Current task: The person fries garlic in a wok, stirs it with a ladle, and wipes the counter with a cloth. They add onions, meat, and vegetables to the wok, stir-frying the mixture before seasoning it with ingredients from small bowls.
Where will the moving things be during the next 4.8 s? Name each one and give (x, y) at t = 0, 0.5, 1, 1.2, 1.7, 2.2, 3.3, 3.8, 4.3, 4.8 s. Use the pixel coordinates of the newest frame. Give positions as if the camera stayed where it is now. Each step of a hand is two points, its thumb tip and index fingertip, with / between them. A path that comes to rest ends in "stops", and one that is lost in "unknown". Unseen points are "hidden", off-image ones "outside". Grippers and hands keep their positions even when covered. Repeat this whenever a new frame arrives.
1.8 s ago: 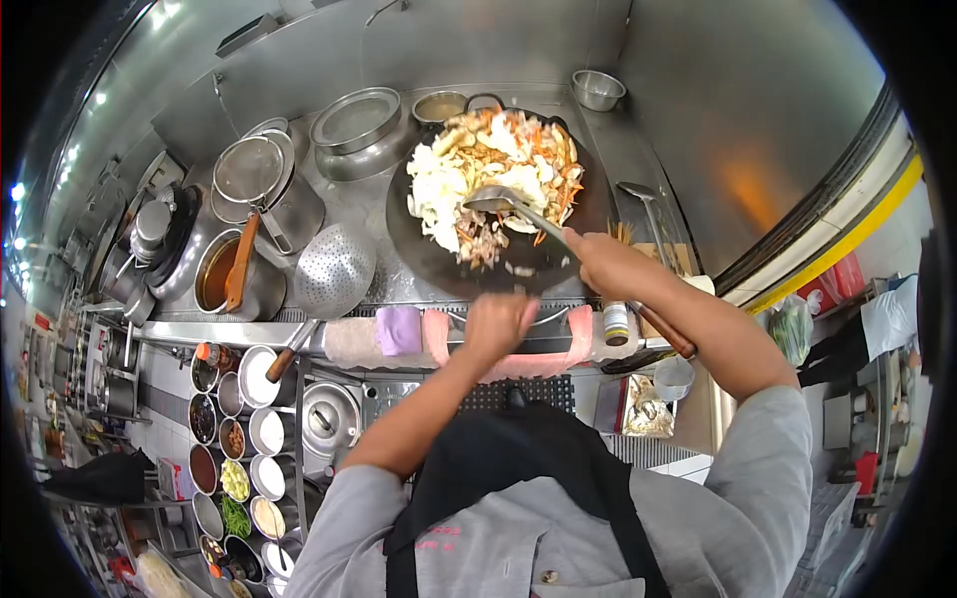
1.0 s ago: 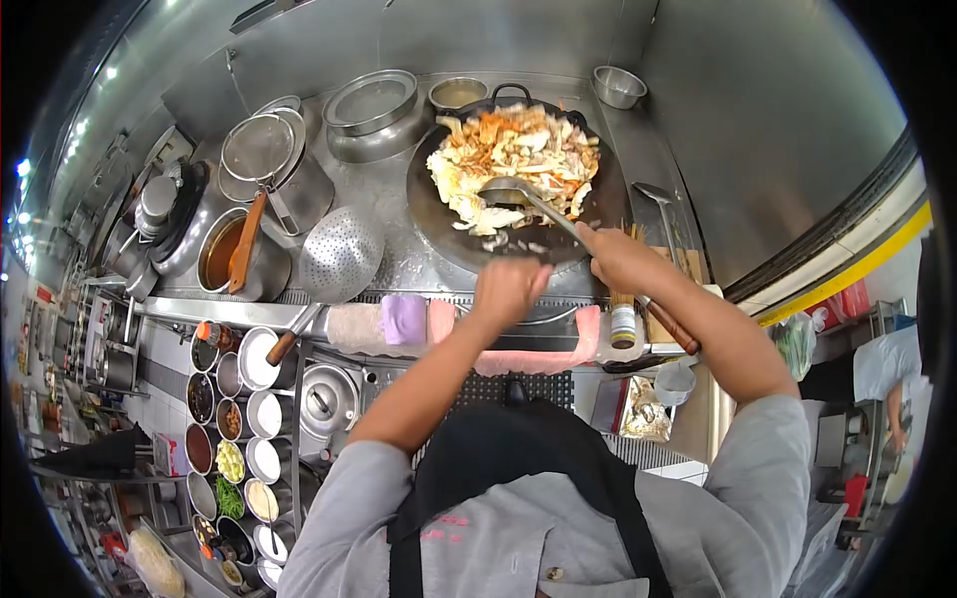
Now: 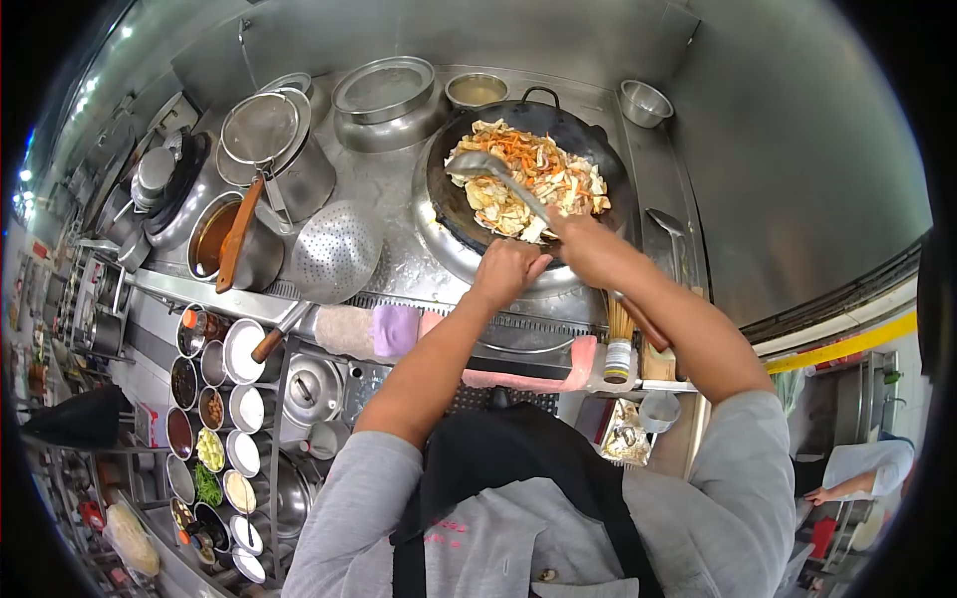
long steel ladle with wooden handle: (547, 218) (554, 144) (626, 200) (626, 195) (416, 251) (293, 413) (273, 441) (264, 449) (255, 466) (255, 468)
small metal seasoning spoon: (247, 525) (247, 525) (247, 525) (247, 525) (247, 525) (231, 512) (222, 525) (233, 522) (216, 527) (230, 527)
left hand: (548, 261)/(529, 266) (549, 260)/(530, 265) (543, 260)/(527, 263) (540, 264)/(533, 258) (326, 432)/(321, 427) (238, 529)/(238, 527) (220, 528)/(226, 523) (229, 533)/(234, 526) (215, 532)/(220, 526) (227, 541)/(232, 534)
right hand: (565, 243)/(559, 220) (567, 164)/(557, 138) (634, 223)/(626, 186) (635, 232)/(641, 194) (479, 337)/(462, 299) (345, 450)/(334, 426) (320, 471)/(307, 449) (303, 473)/(294, 453) (283, 480)/(272, 470) (280, 482)/(273, 473)

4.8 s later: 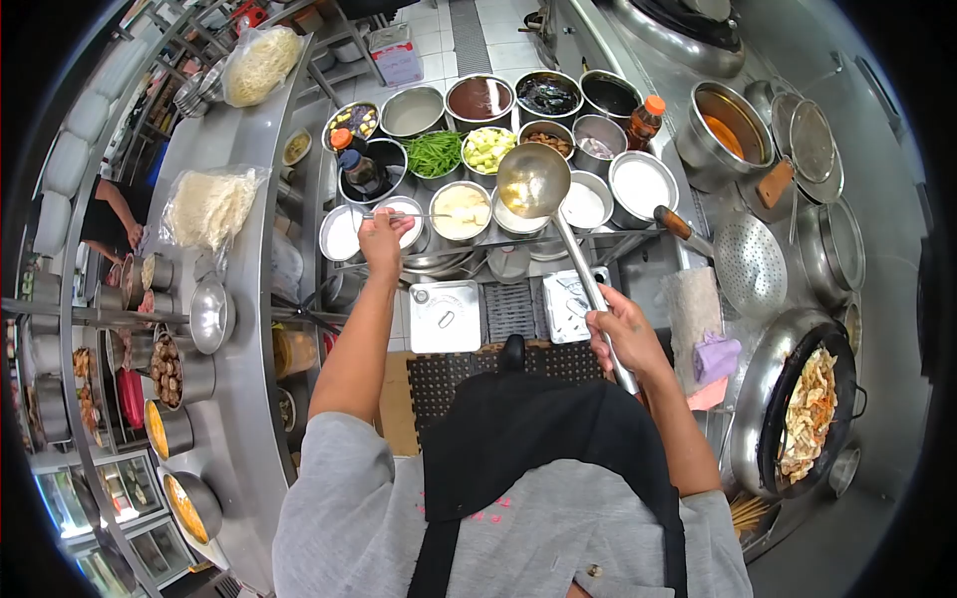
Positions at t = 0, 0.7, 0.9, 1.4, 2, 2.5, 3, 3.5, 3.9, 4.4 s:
long steel ladle with wooden handle: (582, 269) (601, 272) (624, 269) (631, 277) (628, 283) (633, 281) (608, 279) stops
small metal seasoning spoon: (419, 215) (463, 191) (500, 207) (488, 212) (520, 161) (500, 215) (493, 166) (440, 213) (436, 222) (432, 207)
left hand: (380, 207)/(393, 211) (435, 185)/(446, 189) (487, 199)/(488, 202) (449, 199)/(462, 203) (484, 156)/(490, 158) (460, 200)/(473, 205) (458, 165)/(467, 167) (417, 206)/(423, 209) (402, 211)/(415, 214) (399, 200)/(410, 203)
right hand: (591, 319)/(581, 294) (610, 307)/(601, 297) (634, 314)/(622, 297) (637, 320)/(627, 306) (631, 314)/(624, 306) (639, 320)/(633, 312) (620, 322)/(610, 309) (617, 321)/(608, 308) (620, 321)/(609, 299) (624, 317)/(614, 306)

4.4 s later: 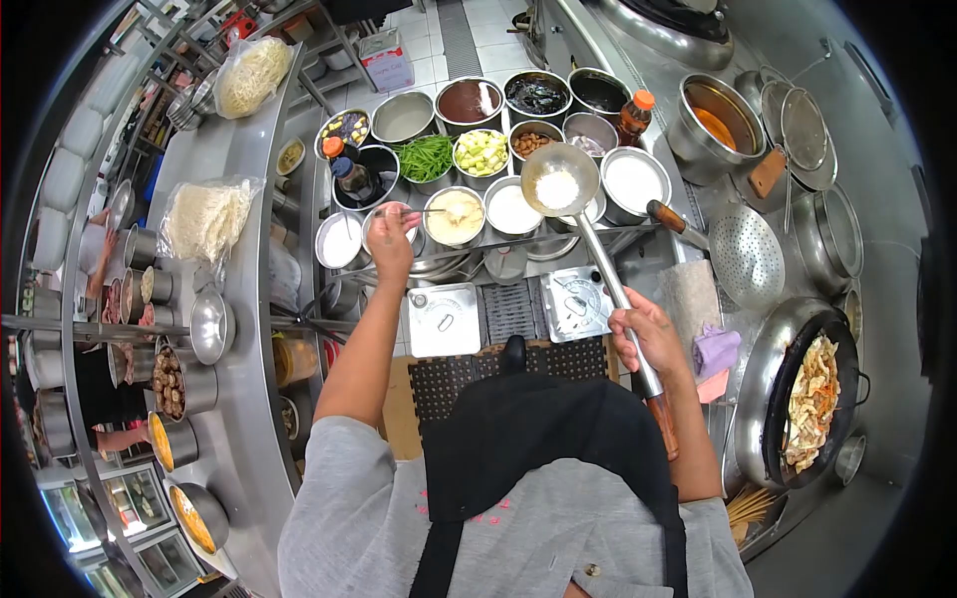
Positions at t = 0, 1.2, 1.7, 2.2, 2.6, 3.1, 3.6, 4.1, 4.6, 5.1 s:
long steel ladle with wooden handle: (604, 269) (598, 272) (676, 287) (678, 285) (668, 282) (676, 288) (661, 287) (674, 289) (662, 279) (671, 285)
small metal seasoning spoon: (425, 211) (469, 170) (551, 202) (559, 165) (566, 150) (548, 199) (584, 144) (551, 201) (579, 148) (568, 197)
left hand: (392, 205)/(403, 207) (439, 175)/(448, 169) (537, 186)/(543, 196) (508, 139)/(520, 148) (541, 139)/(546, 148) (516, 177)/(525, 184) (560, 137)/(565, 141) (527, 179)/(536, 188) (535, 120)/(545, 126) (549, 173)/(552, 183)
right hand: (619, 313)/(609, 302) (609, 305)/(597, 297) (679, 339)/(670, 319) (675, 331)/(668, 314) (669, 325)/(661, 311) (677, 334)/(669, 319) (666, 332)/(658, 319) (676, 334)/(669, 320) (663, 326)/(654, 313) (672, 334)/(663, 318)

